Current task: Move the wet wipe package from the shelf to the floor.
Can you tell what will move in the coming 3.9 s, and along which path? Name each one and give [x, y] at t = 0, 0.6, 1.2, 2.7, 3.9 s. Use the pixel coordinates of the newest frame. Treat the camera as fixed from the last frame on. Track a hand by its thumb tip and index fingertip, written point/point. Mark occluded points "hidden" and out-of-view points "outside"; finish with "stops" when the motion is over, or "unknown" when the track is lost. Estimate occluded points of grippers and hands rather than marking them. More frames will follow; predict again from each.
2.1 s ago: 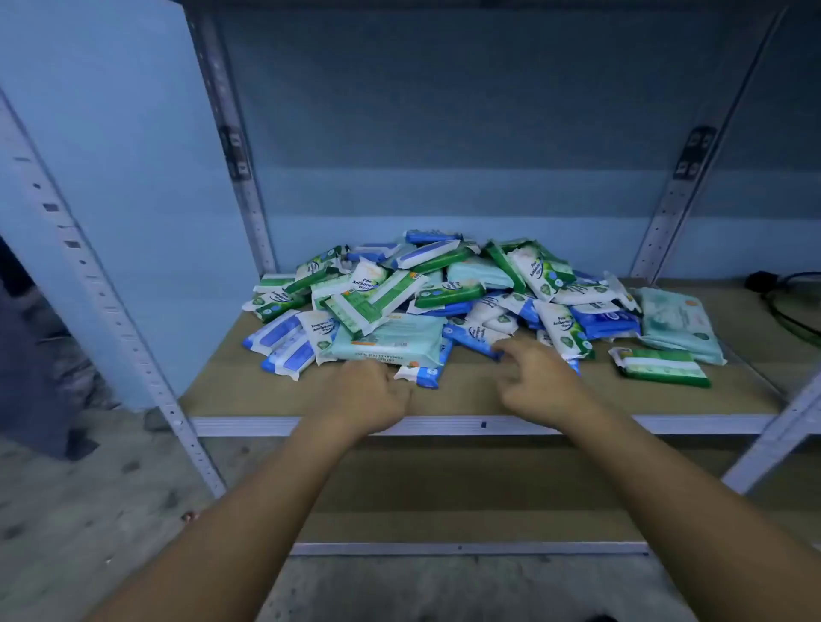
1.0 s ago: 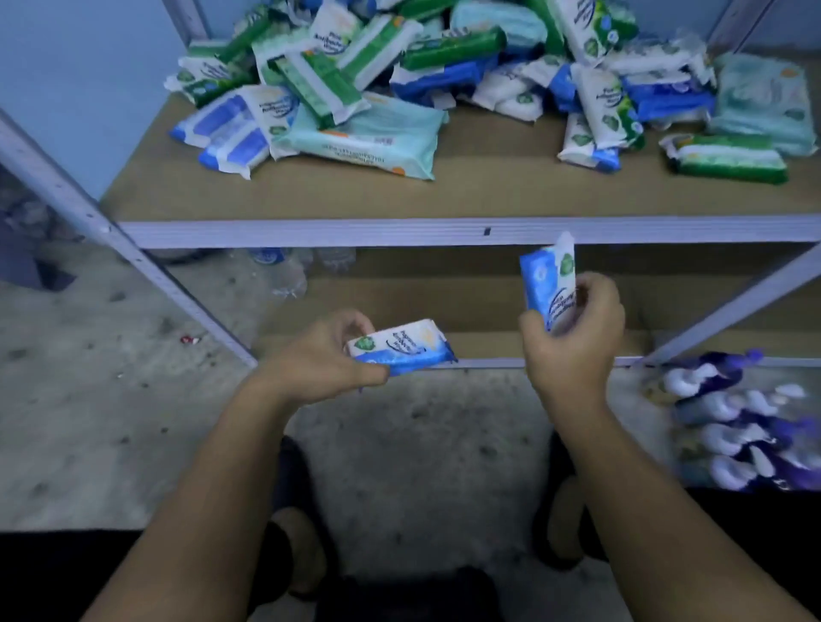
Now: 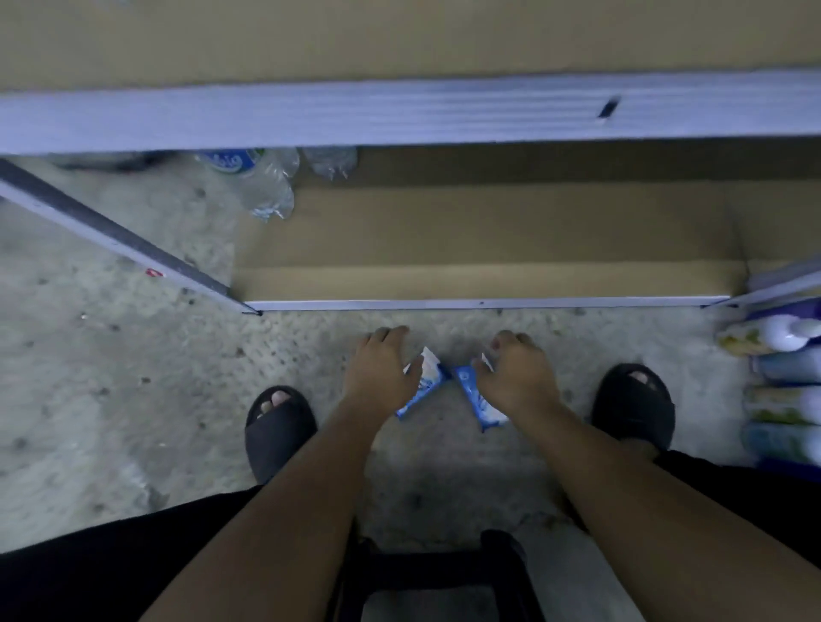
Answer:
small blue and white wipe pack: [481, 394] [469, 479] stops
left hand: [418, 357]/[403, 330] outside outside outside outside
right hand: [479, 359]/[495, 350] outside outside outside [255, 193]/[366, 184]

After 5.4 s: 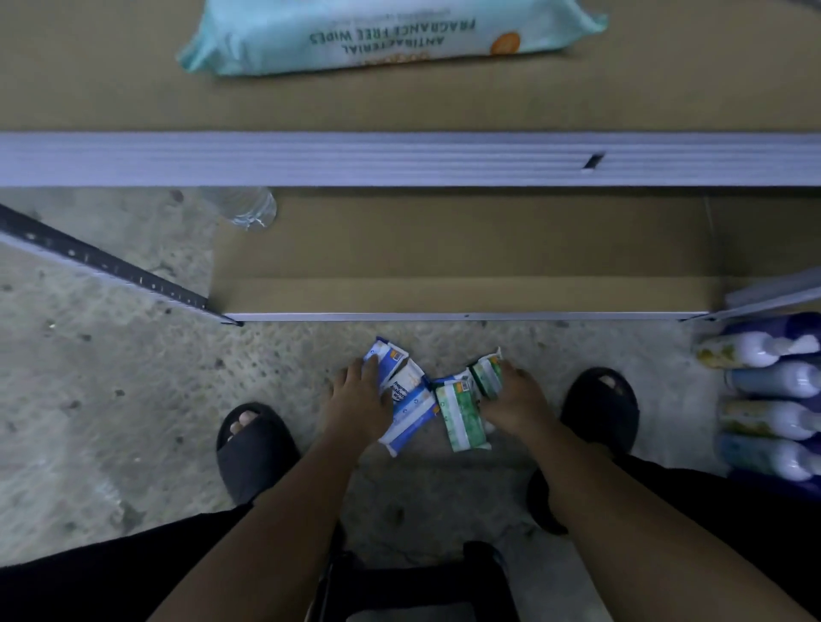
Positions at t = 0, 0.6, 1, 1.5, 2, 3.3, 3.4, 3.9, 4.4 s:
pair of green and white wipe packs: [471, 401] [493, 419] stops
green and blue wipe pack bunch: outside outside outside outside outside outside outside [584, 382] [540, 366]
green wipe pack bunched with a blue one: outside outside outside outside outside hidden hidden [687, 438] [595, 392]
left hand: [389, 387]/[370, 353] outside outside outside outside outside outside [570, 419]/[560, 382] [528, 390]/[528, 349]
right hand: [477, 401]/[493, 368] outside outside outside outside outside outside [643, 433]/[662, 452] [589, 407]/[603, 413]

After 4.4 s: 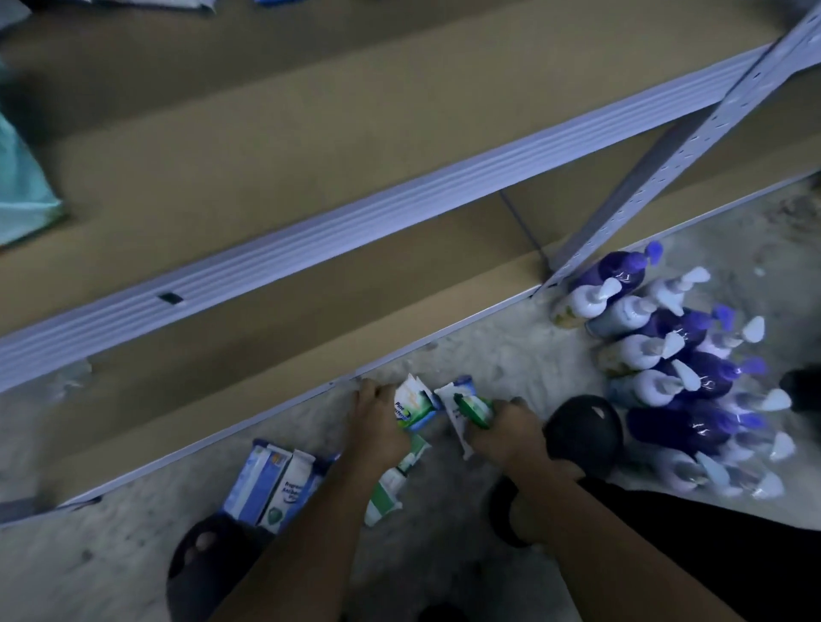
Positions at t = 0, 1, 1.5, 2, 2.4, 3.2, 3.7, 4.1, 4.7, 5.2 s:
green and blue wipe pack bunch: [413, 403] [379, 395] stops
left hand: [408, 433]/[397, 392] [345, 387]/[338, 338] unknown
right hand: [465, 425]/[486, 422] [415, 367]/[412, 357] outside outside outside outside outside outside outside outside

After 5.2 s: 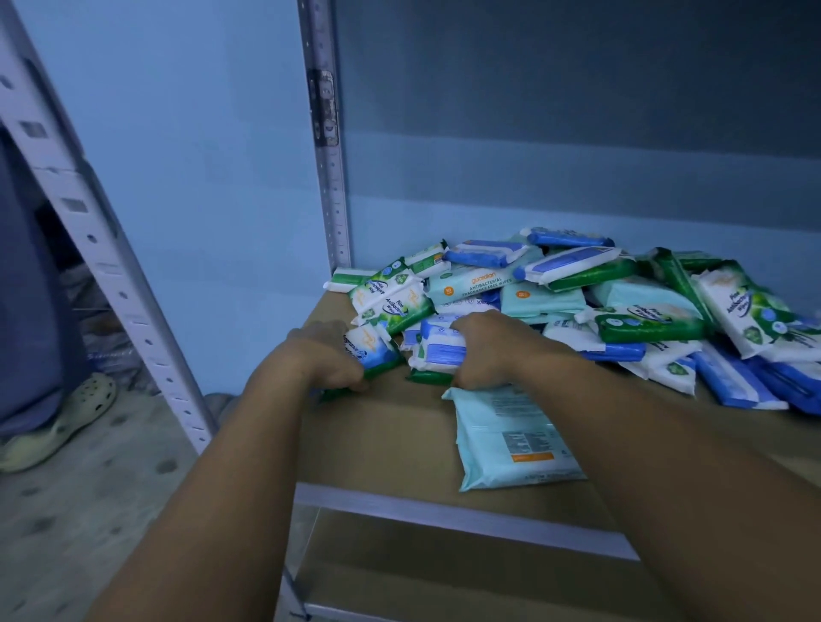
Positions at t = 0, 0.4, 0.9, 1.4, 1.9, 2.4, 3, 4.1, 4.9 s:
blue wipe pack bunched with a green one: [367, 351] [380, 352] outside outside outside outside outside outside outside
bunch of blue, white and green wipe packs: [439, 349] [489, 318] outside outside outside outside outside outside outside
large teal wipe pack: [520, 439] [520, 439] [520, 439] [520, 439] [520, 439] [520, 439] [520, 439] [520, 439] [558, 411]
left hand: [364, 381]/[349, 344] [378, 381]/[354, 328] outside outside outside outside outside [651, 612]/[675, 587] [597, 447]/[537, 366]
right hand: [456, 379]/[451, 346] [482, 356]/[499, 328] outside outside outside outside outside [773, 620]/[762, 605] [625, 306]/[638, 301]

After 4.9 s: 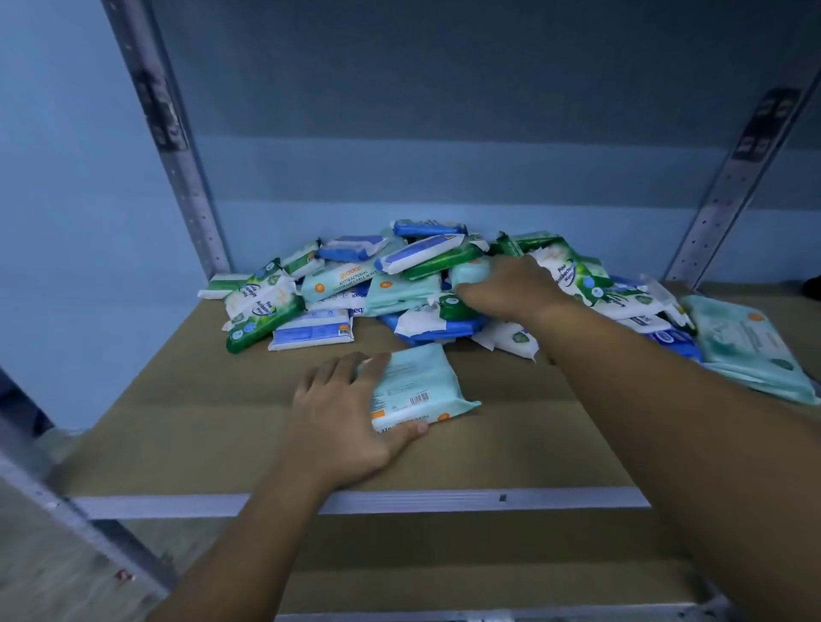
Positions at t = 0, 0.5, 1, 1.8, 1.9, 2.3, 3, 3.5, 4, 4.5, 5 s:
large teal wipe pack: [408, 389] [404, 387] [403, 387] [382, 431] [368, 478] outside outside outside outside stops
large teal wipe pack: [477, 272] [471, 278] [476, 276] [583, 322] [569, 402] outside outside outside outside stops
bunch of green and white wipe packs: hidden hidden hidden [534, 383] [534, 383] [534, 383] [534, 383] [534, 383] [534, 383] [534, 383] [534, 361]
left hand: [426, 416]/[386, 349] [424, 415]/[382, 350] [422, 414]/[381, 351] [412, 458]/[349, 397] [408, 504]/[345, 443] outside outside outside [317, 595]/[331, 574] [460, 441]/[470, 405] [436, 311]/[392, 299]
right hand: [457, 286]/[479, 280] [447, 283]/[469, 285] [446, 278]/[471, 281] [598, 320]/[599, 333] [602, 431]/[583, 410] outside outside outside outside [582, 419]/[566, 381] [506, 369]/[534, 352]

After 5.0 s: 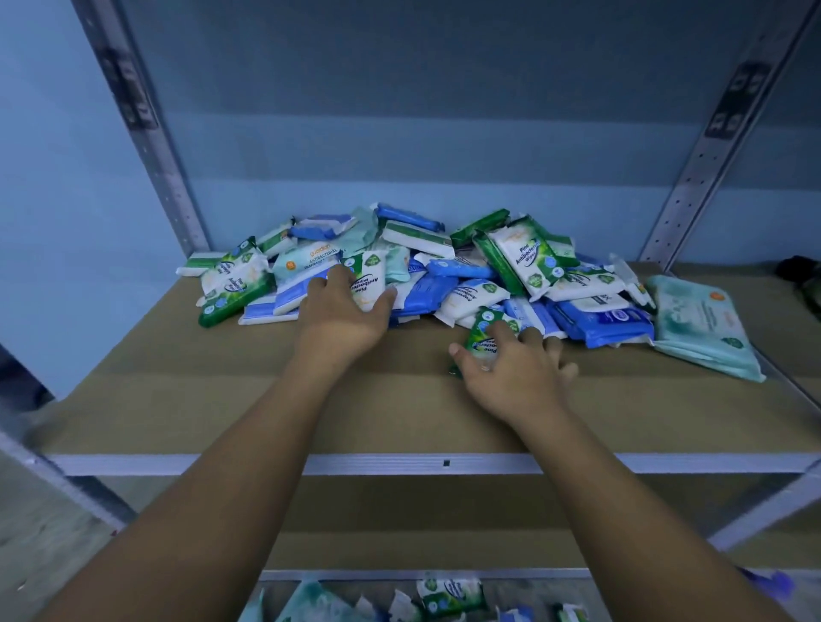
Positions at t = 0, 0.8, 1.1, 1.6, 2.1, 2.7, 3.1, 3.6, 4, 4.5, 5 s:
green and blue wipe pack bunch: [366, 276] [283, 249] [308, 274] [323, 284] [325, 285] [319, 315] [324, 447] outside outside outside outside
bunch of green and white wipe packs: [488, 337] [428, 252] [381, 230] [407, 231] [392, 254] [410, 294] [450, 494] outside outside outside outside
left hand: [392, 288]/[354, 277] [284, 279]/[274, 252] [314, 308]/[305, 262] [314, 311]/[306, 265] [318, 312]/[304, 266] [325, 343]/[292, 296] [345, 482]/[316, 446] outside outside outside outside
right hand: [456, 344]/[491, 328] [420, 277]/[434, 233] [385, 254]/[387, 203] [411, 249]/[418, 222] [396, 284]/[401, 244] [397, 332]/[438, 300] [393, 519]/[438, 495] outside outside outside outside

